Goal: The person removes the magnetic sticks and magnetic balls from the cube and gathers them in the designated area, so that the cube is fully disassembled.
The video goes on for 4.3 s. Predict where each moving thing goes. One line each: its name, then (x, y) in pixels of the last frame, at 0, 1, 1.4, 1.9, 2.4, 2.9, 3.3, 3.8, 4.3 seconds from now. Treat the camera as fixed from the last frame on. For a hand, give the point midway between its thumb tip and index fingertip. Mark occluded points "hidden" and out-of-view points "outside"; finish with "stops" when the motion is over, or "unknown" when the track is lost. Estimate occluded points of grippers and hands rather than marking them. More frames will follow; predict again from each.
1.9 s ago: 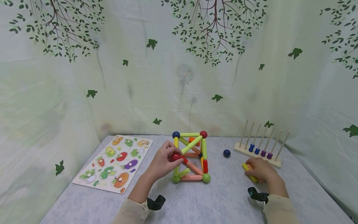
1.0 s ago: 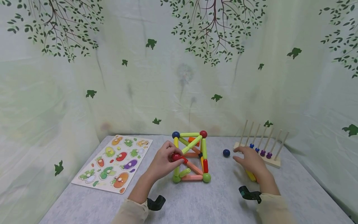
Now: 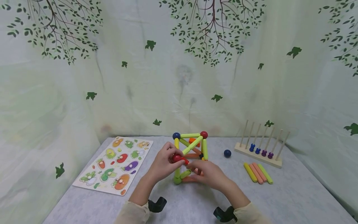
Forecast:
short lime-green magnetic stick: (185, 174) (185, 183) (185, 187) (195, 182) (211, 170) (236, 168) (242, 172) (229, 185) (211, 202)
right hand: (182, 173) (180, 187) (181, 190) (188, 181) (205, 168) (227, 163) (234, 166) (222, 179) (201, 193)

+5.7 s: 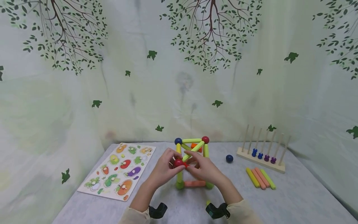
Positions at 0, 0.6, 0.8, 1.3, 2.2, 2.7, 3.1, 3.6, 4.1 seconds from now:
short lime-green magnetic stick: (187, 157) (188, 159) (189, 160) (189, 162) (215, 162) (215, 197) (215, 202) (216, 204) (217, 207)
right hand: (180, 160) (182, 161) (183, 162) (183, 165) (207, 163) (208, 195) (206, 200) (202, 196) (200, 202)

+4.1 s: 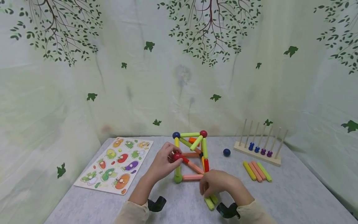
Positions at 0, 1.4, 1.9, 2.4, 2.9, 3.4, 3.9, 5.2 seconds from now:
long lime-green magnetic stick: (197, 142) (196, 144) (197, 146) (203, 137) (213, 135) (217, 139) (224, 153) (241, 168)
right hand: (198, 195) (191, 147) (191, 145) (196, 136) (203, 134) (205, 140) (212, 153) (230, 161)

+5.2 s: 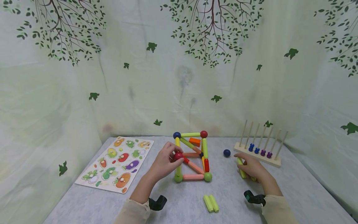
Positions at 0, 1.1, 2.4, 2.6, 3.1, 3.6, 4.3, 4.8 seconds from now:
short red magnetic stick: (206, 166) (206, 166) (206, 166) (206, 166) (207, 166) (207, 166) (213, 167) (216, 174)
right hand: (230, 161) (234, 165) (206, 151) (202, 154) (199, 159) (200, 161) (205, 166) (208, 173)

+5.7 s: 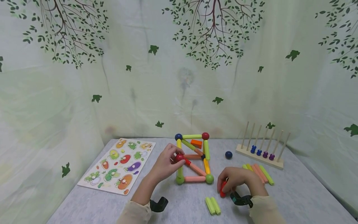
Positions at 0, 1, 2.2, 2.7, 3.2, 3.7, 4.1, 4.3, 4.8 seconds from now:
short red magnetic stick: (223, 189) (220, 202) (218, 205) stops
long lime-green magnetic stick: (207, 150) (207, 150) (207, 150) (208, 149) (213, 145) stops
right hand: (215, 190) (211, 194) (205, 156) (205, 153) (208, 147) (209, 146) (209, 148) stops

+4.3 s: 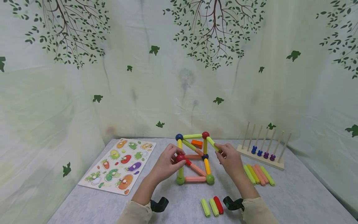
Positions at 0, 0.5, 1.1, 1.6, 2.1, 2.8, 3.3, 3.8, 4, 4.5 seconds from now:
long lime-green magnetic stick: (214, 144) (214, 145) (219, 152) (228, 153) (238, 164) (243, 172) (246, 176) stops
right hand: (209, 149) (211, 149) (215, 152) (225, 146) (229, 153) (230, 164) (233, 167) (225, 164) (215, 166) (201, 177)

